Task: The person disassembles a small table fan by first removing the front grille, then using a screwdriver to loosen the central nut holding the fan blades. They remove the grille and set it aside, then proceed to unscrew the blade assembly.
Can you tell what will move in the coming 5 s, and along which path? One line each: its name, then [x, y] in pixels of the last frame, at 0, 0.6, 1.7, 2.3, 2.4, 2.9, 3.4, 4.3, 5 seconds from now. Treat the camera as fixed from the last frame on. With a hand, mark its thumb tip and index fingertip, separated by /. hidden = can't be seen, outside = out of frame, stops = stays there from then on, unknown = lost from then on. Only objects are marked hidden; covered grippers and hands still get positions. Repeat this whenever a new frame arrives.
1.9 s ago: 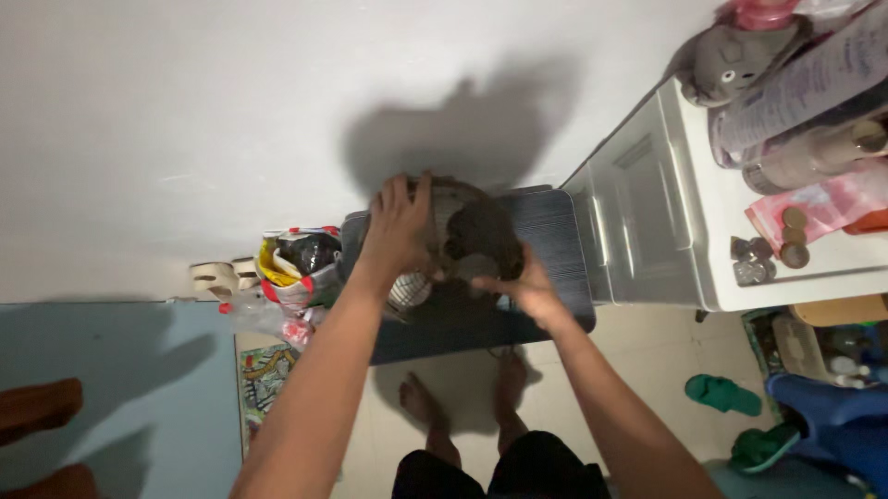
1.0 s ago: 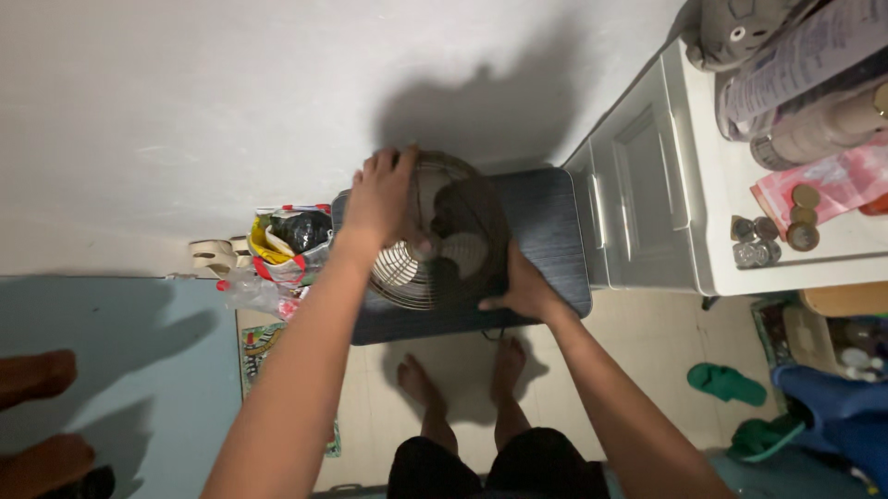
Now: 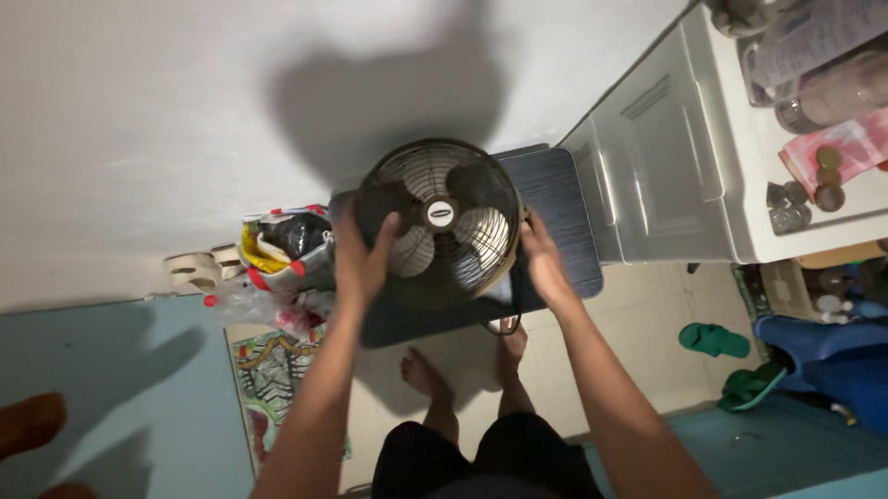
left hand: [394, 218]/[353, 193] [360, 224]/[349, 210] [357, 222]/[355, 201] [373, 172]/[369, 190] [369, 171]/[373, 179] [383, 167]/[385, 152] [456, 186]/[432, 136] [465, 237]/[429, 133] [469, 240]/[421, 135]
right hand: [525, 228]/[528, 208] [525, 213]/[522, 210] [391, 254]/[412, 178] [400, 265]/[416, 196] [400, 263]/[416, 196] [404, 266]/[421, 202] [506, 171]/[506, 152] [492, 154]/[483, 162] [504, 158]/[502, 163]

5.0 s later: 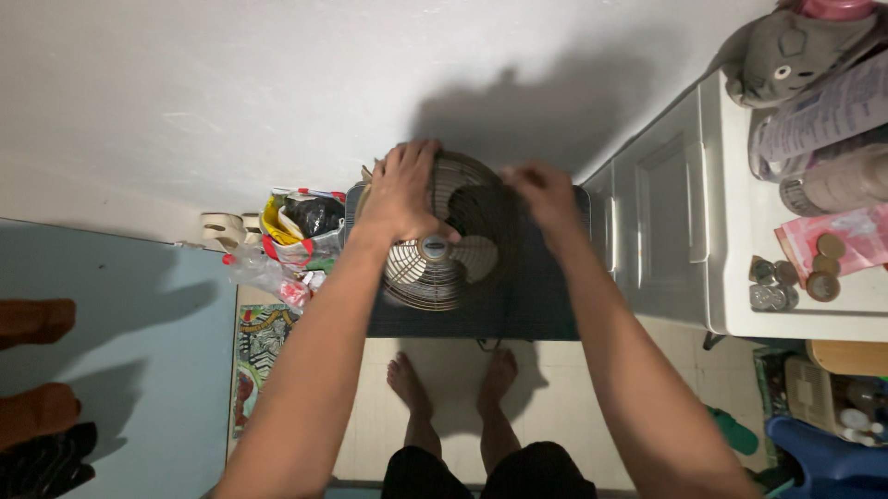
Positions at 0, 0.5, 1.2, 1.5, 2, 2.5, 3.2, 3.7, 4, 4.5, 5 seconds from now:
left hand: [455, 247]/[433, 140] [455, 243]/[433, 140] [451, 228]/[433, 137] [450, 211]/[441, 131] [466, 223]/[459, 149] [470, 222]/[459, 148] [469, 220]/[457, 149] [471, 218]/[456, 152] [469, 219]/[455, 154] [376, 244]/[366, 209] [363, 275]/[373, 266]
right hand: [513, 179]/[512, 185] [526, 230]/[530, 216] [509, 269]/[504, 263] [511, 269]/[502, 266] [511, 265]/[506, 262] [512, 260]/[505, 263] [512, 271]/[508, 276] [495, 303]/[498, 310] [503, 302]/[509, 301] [408, 254]/[410, 200] [402, 250]/[398, 201]

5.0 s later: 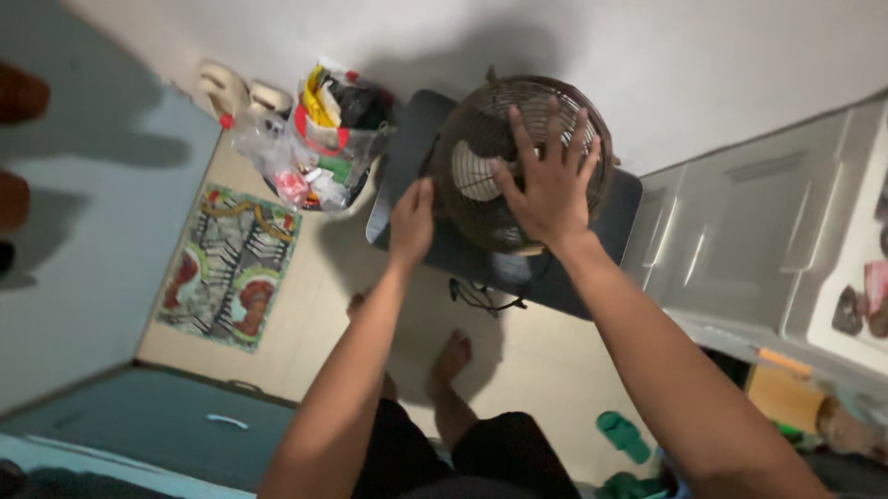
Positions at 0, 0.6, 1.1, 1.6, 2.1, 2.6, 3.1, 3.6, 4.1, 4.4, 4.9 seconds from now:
small metal table fan: [522, 166] [526, 163] [525, 165] [528, 164] [529, 170] [529, 166] [527, 176] [537, 171] [549, 188] [544, 177] [537, 187]
left hand: [426, 182]/[431, 179] [440, 168]/[448, 187] [427, 154]/[417, 178] [431, 147]/[423, 146] [472, 134]/[454, 109] [498, 147]/[480, 83] [477, 190]/[482, 78] [529, 112]/[525, 67] [597, 154]/[576, 131] stops
right hand: [496, 167]/[513, 114] [497, 166]/[516, 112] [495, 166]/[514, 112] [493, 169]/[514, 112] [577, 160]/[626, 164] [566, 181]/[608, 175] [532, 214]/[640, 186] [543, 215]/[612, 176] [553, 214]/[619, 205] [554, 215]/[615, 201] [553, 215]/[619, 197]

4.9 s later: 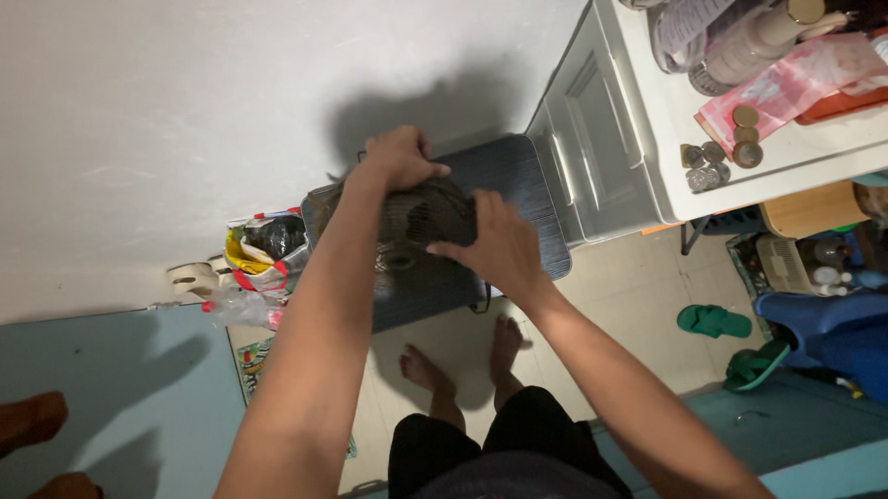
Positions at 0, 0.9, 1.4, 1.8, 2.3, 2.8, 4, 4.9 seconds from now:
small metal table fan: [413, 229] [396, 227] [388, 221] [393, 228] [393, 224] [397, 226] [390, 235] [388, 235]
left hand: [446, 172]/[423, 158] [367, 168]/[367, 168] [385, 256]/[347, 183] [390, 213]/[353, 150] [365, 275]/[333, 281] [378, 262]/[370, 276] [364, 257]/[392, 245] [431, 274]/[416, 254]
right hand: [428, 252]/[476, 194] [424, 252]/[463, 194] [403, 261]/[418, 163] [375, 189]/[384, 131] [374, 163]/[392, 124] [369, 180]/[369, 129] [403, 274]/[344, 202] [403, 274]/[344, 204]

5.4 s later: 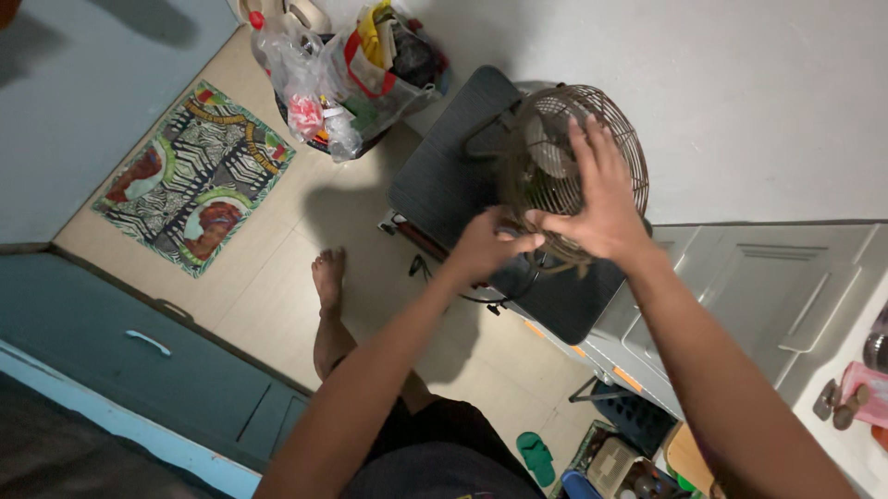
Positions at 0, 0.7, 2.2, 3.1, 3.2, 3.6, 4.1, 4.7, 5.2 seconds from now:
small metal table fan: [569, 177] [569, 174] [573, 171] [576, 171] [579, 172] [582, 180] [559, 221] hidden hidden
left hand: [538, 242]/[529, 216] [516, 184]/[525, 186] [567, 171]/[532, 186] [519, 178]/[496, 185] [504, 181]/[492, 185] [477, 198]/[470, 179] [153, 241]/[167, 204] unknown
right hand: [530, 221]/[575, 120] [533, 215]/[575, 118] [574, 237]/[617, 207] [542, 233]/[598, 172] [526, 231]/[587, 157] [498, 235]/[547, 175] [375, 236]/[415, 133] outside outside

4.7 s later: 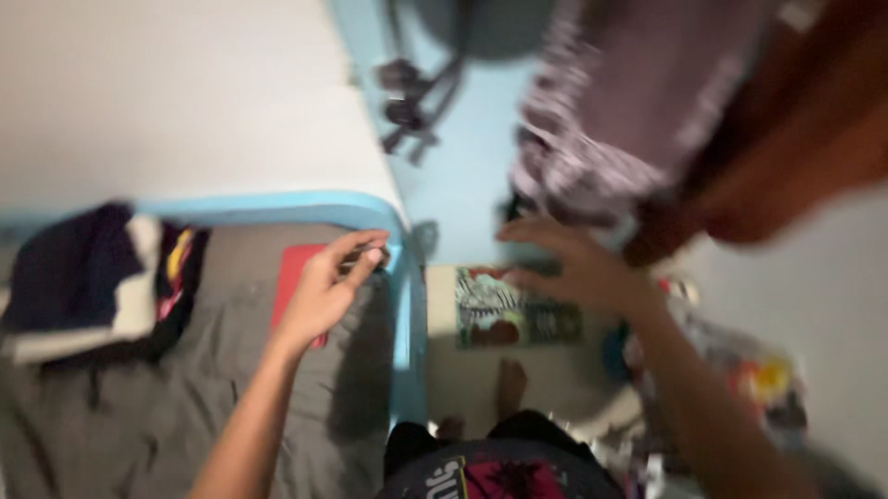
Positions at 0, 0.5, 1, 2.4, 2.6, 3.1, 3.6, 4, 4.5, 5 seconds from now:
red socket set case: [300, 288] [300, 288] [310, 283] [296, 283] [284, 287] [268, 295] stops
black-handled screwdriver: hidden hidden hidden [325, 273] [325, 273] [325, 273] [325, 273] [324, 273] [326, 268] [326, 248]
left hand: [375, 253]/[382, 237] [266, 320]/[267, 309] [308, 308]/[287, 289] [281, 297]/[269, 283] [229, 297]/[234, 305] [297, 323]/[263, 317] [313, 354]/[279, 335] [332, 309]/[305, 294] [346, 306]/[308, 288] [287, 272]/[283, 263]
right hand: [505, 283]/[494, 240] [350, 269]/[323, 249] [334, 281]/[338, 281] [323, 277]/[331, 288] [333, 279]/[337, 281] [315, 277]/[308, 270] [330, 269]/[315, 260] [329, 272]/[326, 257] [326, 270]/[318, 262] [314, 228]/[321, 243]

